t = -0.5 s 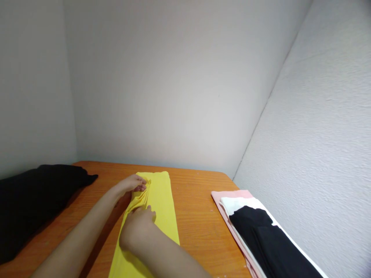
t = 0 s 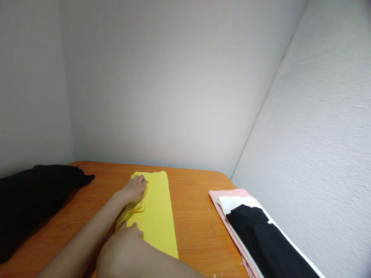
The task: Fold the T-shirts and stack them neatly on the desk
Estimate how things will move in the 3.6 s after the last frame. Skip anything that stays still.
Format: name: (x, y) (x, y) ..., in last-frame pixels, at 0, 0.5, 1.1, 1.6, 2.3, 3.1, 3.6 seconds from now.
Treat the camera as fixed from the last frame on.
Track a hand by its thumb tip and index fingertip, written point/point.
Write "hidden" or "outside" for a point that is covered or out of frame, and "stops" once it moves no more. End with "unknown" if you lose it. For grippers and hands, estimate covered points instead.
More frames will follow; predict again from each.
yellow T-shirt: (150, 224) (146, 227) (145, 228) (144, 238) (143, 259) outside outside
left hand: (141, 192)/(147, 189) (138, 189)/(146, 186) (137, 191)/(143, 186) (146, 194)/(142, 182) (149, 195)/(149, 181) (135, 242)/(140, 218) outside
right hand: outside/(103, 249) (99, 244)/(119, 228) (112, 252)/(121, 217) (105, 254)/(126, 214) outside (158, 274)/(163, 233) outside/(185, 265)

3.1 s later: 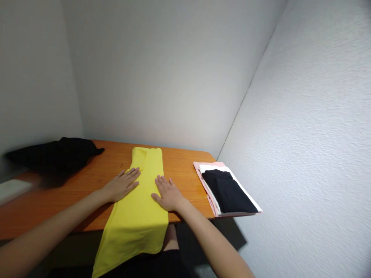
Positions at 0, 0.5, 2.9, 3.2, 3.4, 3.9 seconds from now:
yellow T-shirt: (140, 202) (139, 204) (139, 215) (142, 199) stops
left hand: (137, 183)/(140, 173) (119, 193)/(115, 197) unknown
right hand: (152, 195)/(155, 180) (168, 206)/(167, 191) (167, 213)/(166, 220) (160, 183)/(163, 181) (163, 186)/(166, 179) (167, 181)/(167, 174)

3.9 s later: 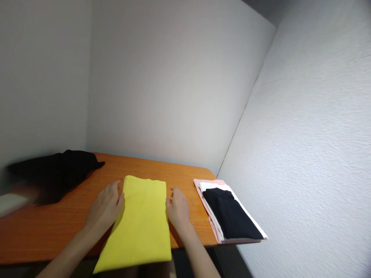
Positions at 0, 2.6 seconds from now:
yellow T-shirt: (141, 222) (246, 194)
left hand: (126, 193)/(125, 185) (224, 162)/(206, 152)
right hand: (168, 199)/(168, 191) (277, 204)/(284, 203)

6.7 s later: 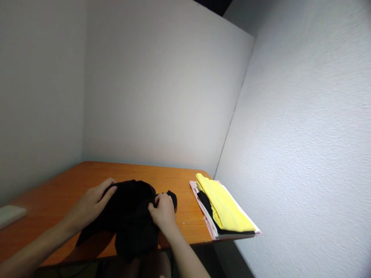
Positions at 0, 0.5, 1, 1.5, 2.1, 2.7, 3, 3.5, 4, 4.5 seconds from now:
black T-shirt with white logo: (132, 215) (119, 201) (99, 181) (128, 206) (131, 222) (130, 218) (130, 219) (131, 219) (131, 220) (132, 224)
left hand: (117, 188)/(116, 190) (78, 138)/(84, 134) unknown
right hand: (154, 203)/(155, 204) (175, 180)/(176, 181) (244, 120)/(253, 130) (199, 145)/(205, 148) (181, 192)/(183, 194) (179, 189)/(181, 193) (178, 186)/(182, 192) (183, 191)/(184, 193) (186, 191)/(183, 189) (180, 192)/(181, 196)

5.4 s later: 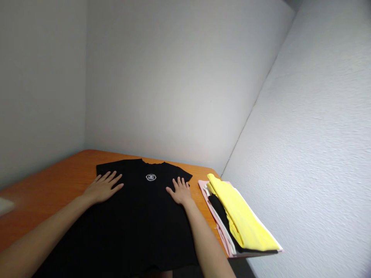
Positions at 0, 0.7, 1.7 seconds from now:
left hand: (122, 185)/(121, 175) (132, 192)/(134, 181) (108, 215)/(117, 199)

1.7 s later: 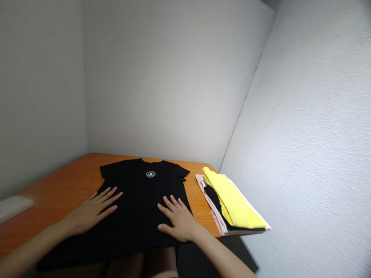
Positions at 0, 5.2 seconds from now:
black T-shirt with white logo: (134, 208) (135, 198)
right hand: (159, 229)/(159, 206) (122, 159)/(124, 161)

